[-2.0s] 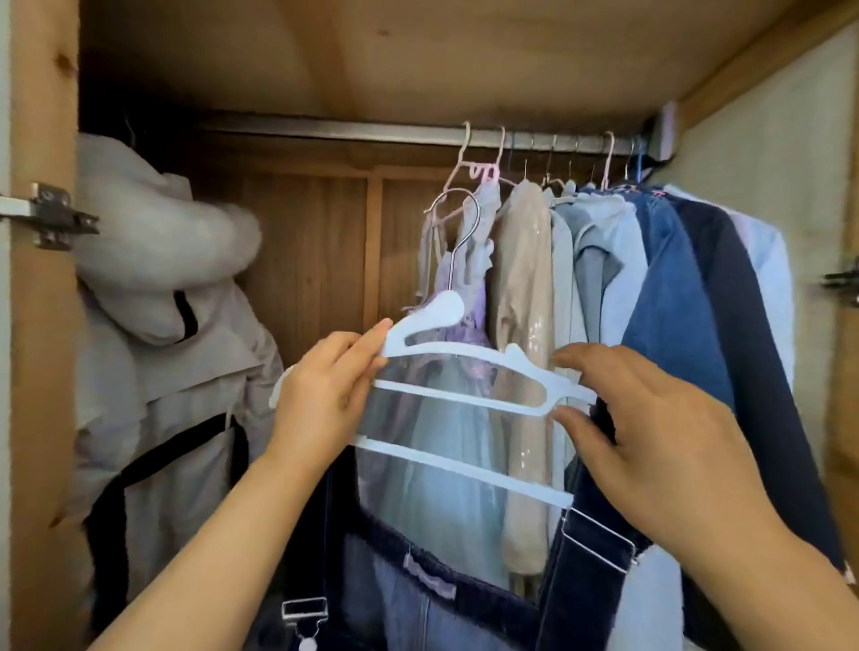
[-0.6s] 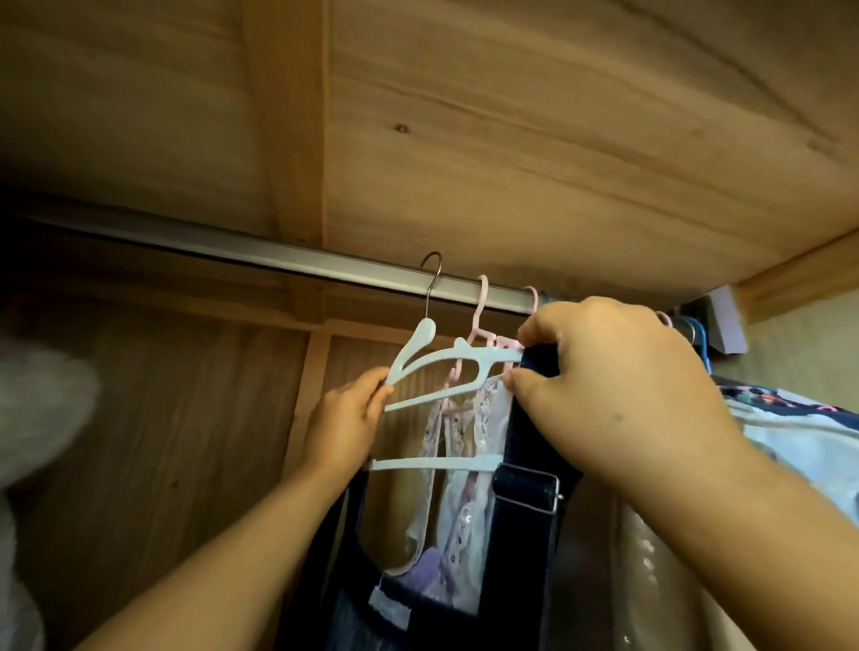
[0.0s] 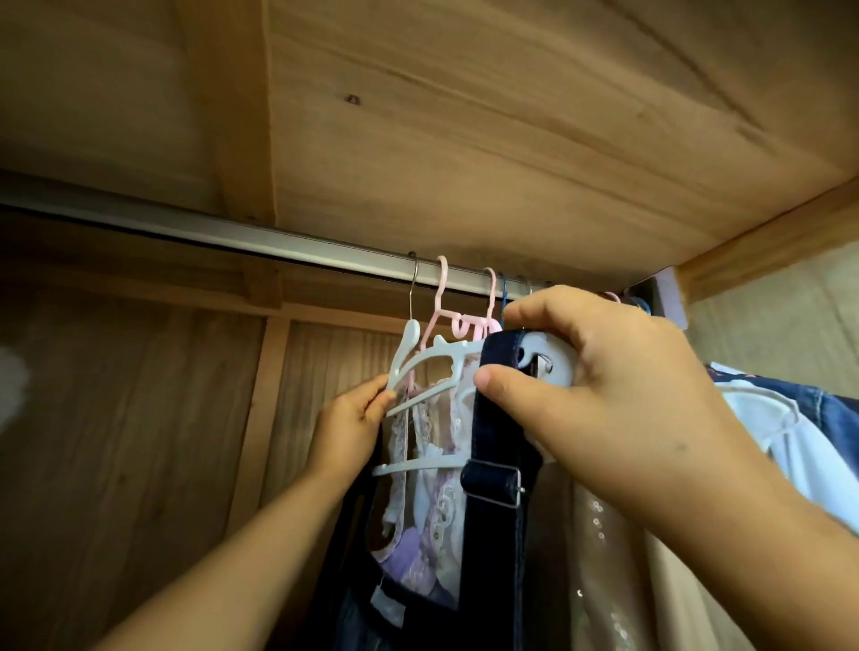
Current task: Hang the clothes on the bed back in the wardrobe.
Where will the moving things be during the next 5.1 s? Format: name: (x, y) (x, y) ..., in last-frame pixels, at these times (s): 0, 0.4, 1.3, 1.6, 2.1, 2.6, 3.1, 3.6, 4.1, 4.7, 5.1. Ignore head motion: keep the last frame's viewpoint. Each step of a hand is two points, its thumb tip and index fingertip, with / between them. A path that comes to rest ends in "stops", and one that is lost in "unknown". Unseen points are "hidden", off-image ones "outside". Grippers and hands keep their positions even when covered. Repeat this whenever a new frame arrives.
left hand: (389, 392)/(404, 368) (358, 384)/(362, 358) unknown
right hand: (465, 372)/(476, 312) (521, 454)/(557, 350) unknown

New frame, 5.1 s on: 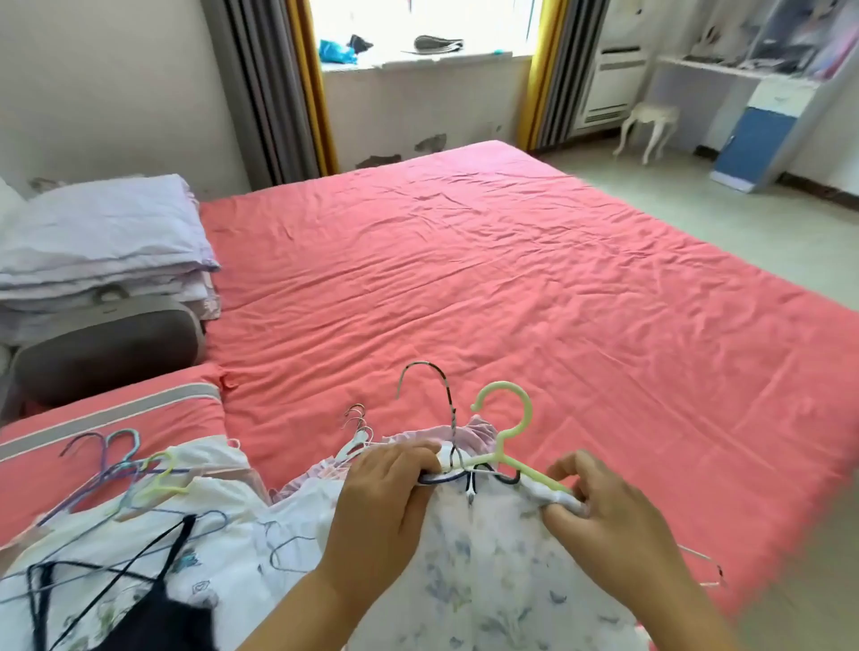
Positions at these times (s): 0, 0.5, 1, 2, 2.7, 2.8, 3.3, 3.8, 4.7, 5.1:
floral dresses on hangers: (490, 584) outside hidden hidden hidden hidden hidden hidden hidden hidden
left hand: (426, 474)/(438, 466) outside unknown
right hand: (546, 507)/(546, 489) outside unknown

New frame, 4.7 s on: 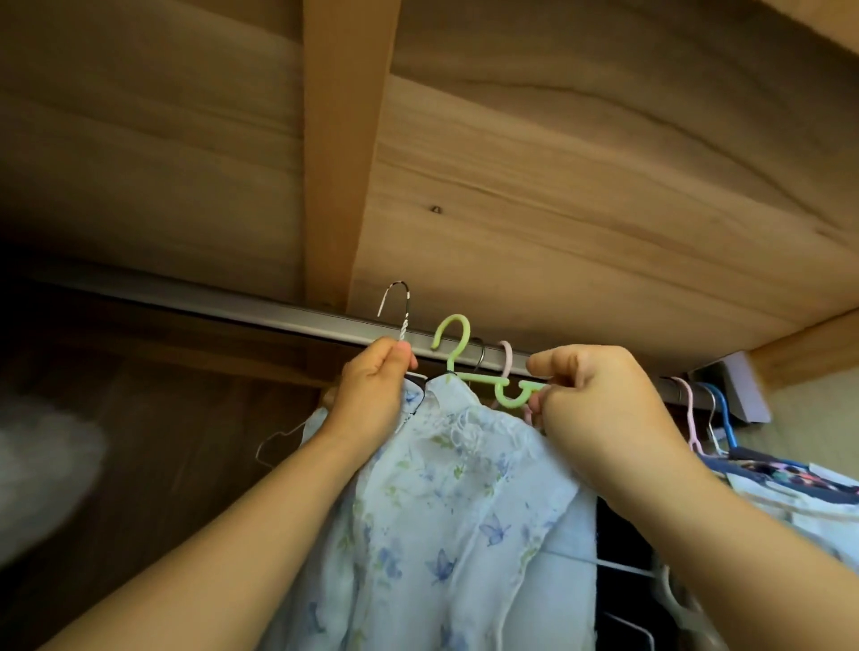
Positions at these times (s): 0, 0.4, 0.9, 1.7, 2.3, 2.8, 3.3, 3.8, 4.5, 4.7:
floral dresses on hangers: (443, 530) (440, 527) (447, 545) (439, 557) outside outside outside hidden hidden hidden
left hand: (408, 342)/(422, 368) (404, 358)/(423, 377) (411, 382)/(408, 362) (423, 368)/(414, 333) (414, 549)/(412, 535) unknown
right hand: (548, 402)/(514, 373) (549, 375)/(520, 358) (528, 400)/(497, 391) (462, 429)/(488, 360) outside/(643, 461) unknown

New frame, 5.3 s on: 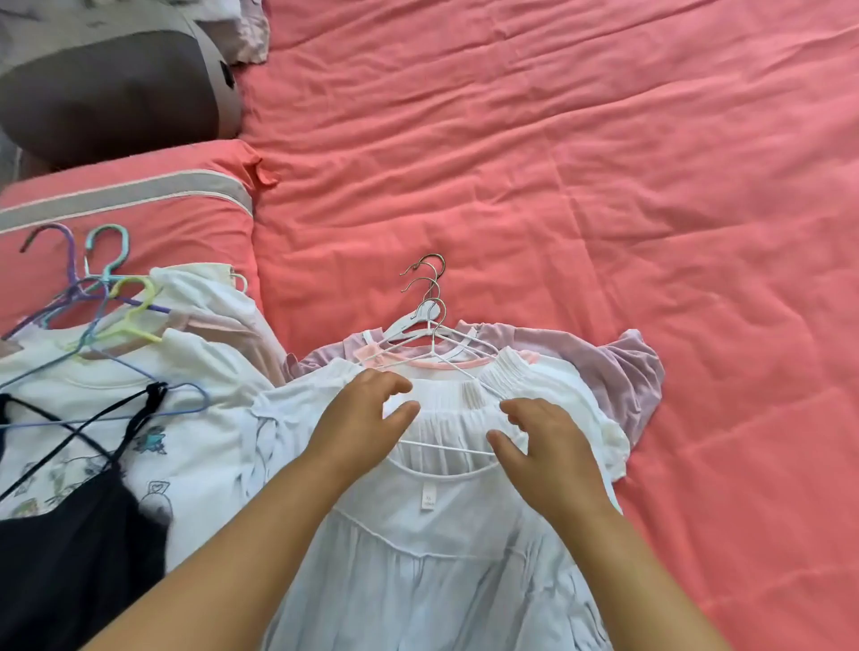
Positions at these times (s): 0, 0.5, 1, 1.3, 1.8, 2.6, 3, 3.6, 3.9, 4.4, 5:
white dresses on wire hangers: (436, 537) (433, 486) (429, 477) (416, 502) outside hidden hidden hidden hidden hidden hidden
left hand: (414, 402)/(413, 386) (408, 369)/(401, 345) (404, 350)/(393, 349) (397, 375)/(391, 376) (297, 627)/(294, 612) unknown
right hand: (492, 426)/(499, 399) (501, 398)/(499, 399) (497, 374)/(500, 380) (500, 402)/(509, 383) outside unknown

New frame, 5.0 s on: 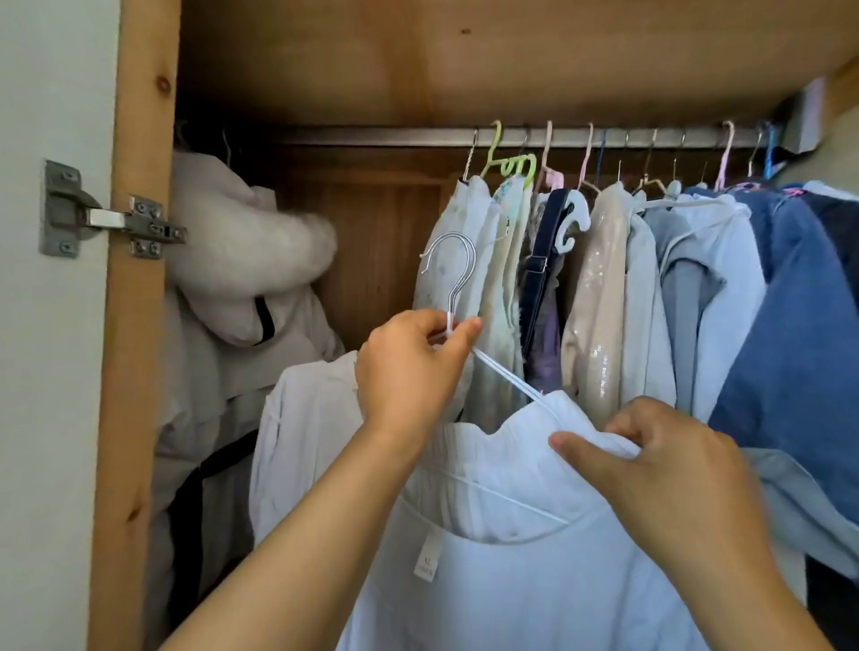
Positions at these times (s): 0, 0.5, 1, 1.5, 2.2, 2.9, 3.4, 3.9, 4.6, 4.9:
white dresses on wire hangers: (483, 557) (483, 352) (457, 260) (432, 237) (445, 226) (439, 225) (439, 235) (443, 237) (438, 248) (447, 252)
left hand: (475, 310)/(452, 344) (433, 184)/(439, 218) (431, 147)/(429, 136) (428, 135)/(431, 126) (452, 134)/(454, 120) (452, 129)/(454, 118) (447, 152)/(441, 142) (425, 141)/(429, 137) (460, 167)/(446, 170) (474, 169)/(464, 170)
right hand: (552, 427)/(606, 452) (530, 274)/(564, 238) (479, 179)/(489, 169) (421, 237)/(447, 158) (438, 215)/(476, 154) (431, 231)/(466, 180) (414, 233)/(450, 179) (472, 175)/(474, 191) (456, 187)/(449, 176) (469, 181)/(463, 171)

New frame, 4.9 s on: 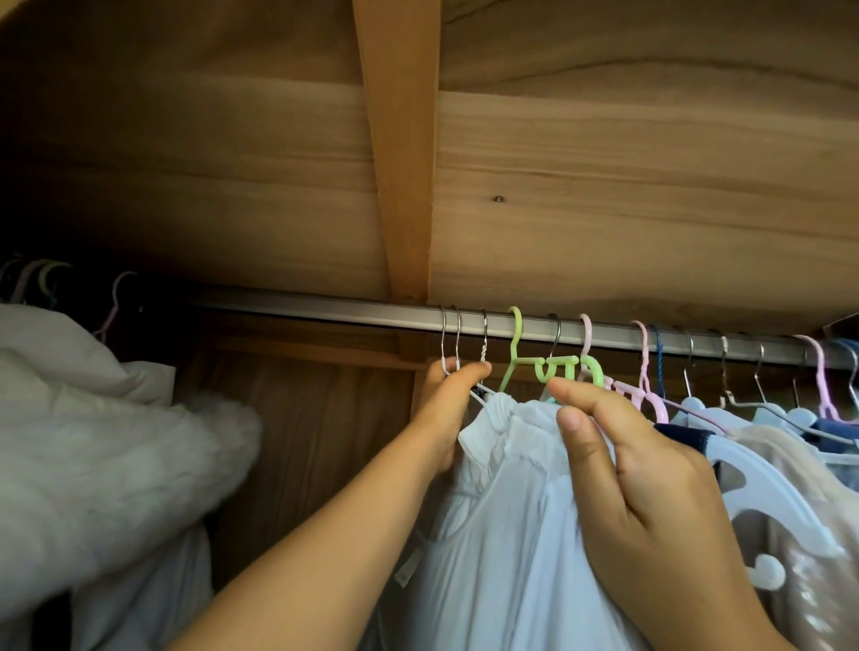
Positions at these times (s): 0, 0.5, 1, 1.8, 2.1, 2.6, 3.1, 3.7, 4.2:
white dresses on wire hangers: (503, 550) (506, 602) (506, 602) hidden hidden hidden hidden hidden hidden
left hand: (493, 363)/(476, 362) (468, 349)/(426, 327) outside unknown
right hand: (568, 409)/(523, 378) (537, 523)/(574, 379) outside/(727, 578) unknown

